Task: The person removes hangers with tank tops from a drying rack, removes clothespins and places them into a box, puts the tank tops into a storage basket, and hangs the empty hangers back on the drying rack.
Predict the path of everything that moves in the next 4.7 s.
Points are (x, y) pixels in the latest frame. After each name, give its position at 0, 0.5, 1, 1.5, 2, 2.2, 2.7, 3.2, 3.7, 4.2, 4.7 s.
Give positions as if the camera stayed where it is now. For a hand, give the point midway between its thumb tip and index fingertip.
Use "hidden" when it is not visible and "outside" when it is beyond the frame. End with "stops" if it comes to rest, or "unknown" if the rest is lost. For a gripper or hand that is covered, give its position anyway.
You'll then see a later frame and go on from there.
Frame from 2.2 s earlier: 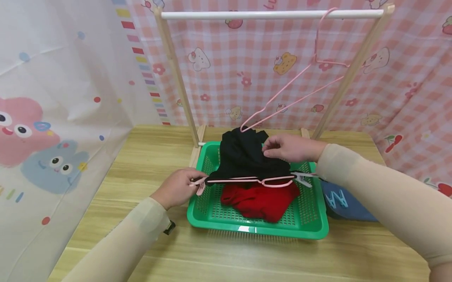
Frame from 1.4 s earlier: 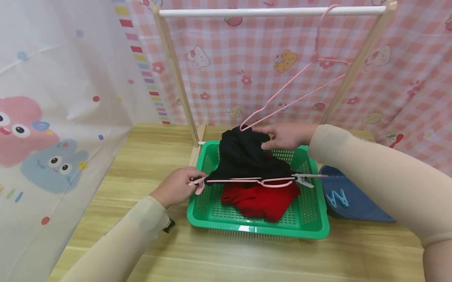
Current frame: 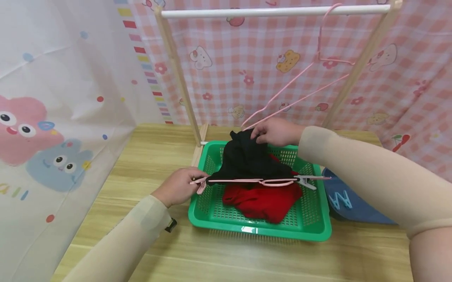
right hand: (252, 140) (260, 144) (263, 158) (259, 146) (261, 150) (262, 151) (263, 151) (263, 146) (266, 150) (272, 158) (267, 165)

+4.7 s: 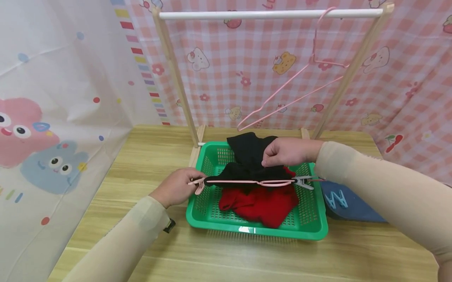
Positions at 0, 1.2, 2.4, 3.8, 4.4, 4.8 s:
right hand: (264, 165) (254, 153) (264, 157) (258, 159) (263, 162) (265, 165)

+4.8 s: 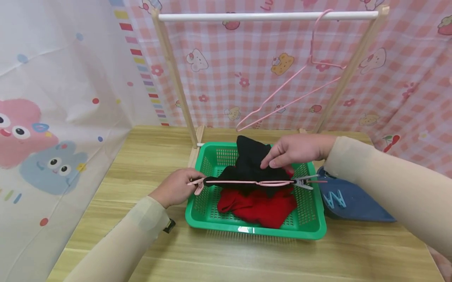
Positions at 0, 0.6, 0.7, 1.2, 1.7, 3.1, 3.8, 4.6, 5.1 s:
pink wire hanger: (256, 183) (257, 182) (256, 182) (257, 183) (256, 183) (258, 165) (252, 148) (252, 155) (252, 160)
gray clothespin: (303, 182) (303, 181) (302, 181) (303, 180) (303, 182) (301, 171) (301, 154) (297, 164) (299, 170)
pink clothespin: (198, 186) (199, 185) (199, 185) (199, 186) (199, 186) (198, 180) (194, 170) (194, 173) (193, 176)
right hand: (264, 165) (263, 163) (266, 165) (264, 168) (266, 170) (272, 149) (289, 133) (266, 147) (260, 157)

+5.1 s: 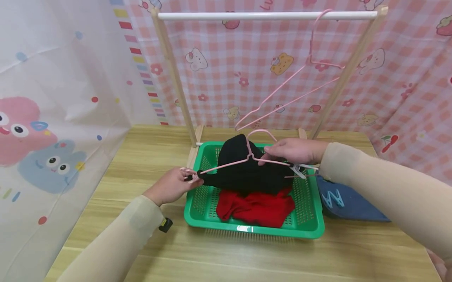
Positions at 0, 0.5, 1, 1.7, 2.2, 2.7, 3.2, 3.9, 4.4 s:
pink wire hanger: (251, 159) (251, 159) (253, 156) (257, 153) (265, 156) stops
gray clothespin: (298, 170) (300, 169) (300, 163) (301, 158) stops
pink clothespin: (192, 175) (193, 176) (197, 178) (201, 177) (208, 176) stops
left hand: (202, 181) (202, 184) (203, 181) (205, 179) (212, 175) stops
right hand: (259, 156) (262, 154) (287, 139) (294, 162) (297, 155) (297, 157) (297, 156) stops

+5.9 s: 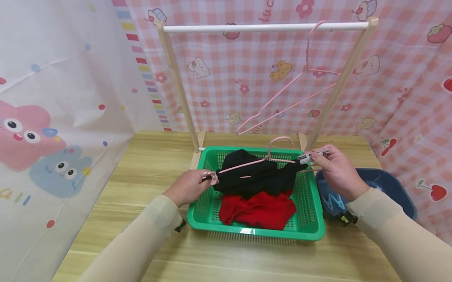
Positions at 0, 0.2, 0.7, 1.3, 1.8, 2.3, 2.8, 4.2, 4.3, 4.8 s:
gray clothespin: (308, 157) (310, 156) (316, 152) (329, 151) (344, 162) (348, 177) (346, 191) (345, 199) stops
right hand: (308, 154) (310, 152) (313, 149) (327, 144) (342, 160) (342, 176) (342, 190) (342, 199) stops

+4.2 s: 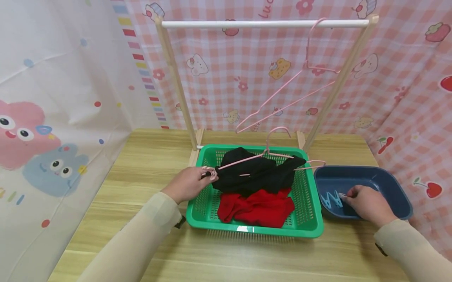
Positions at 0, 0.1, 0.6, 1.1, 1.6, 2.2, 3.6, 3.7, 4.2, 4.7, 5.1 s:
black tank top: (252, 173) (252, 173) (252, 173) (252, 173) (252, 173) (245, 171) (264, 165) stops
right hand: (340, 197) (339, 197) (339, 197) (339, 197) (327, 182) (252, 175) (207, 177) (207, 177) (206, 176) stops

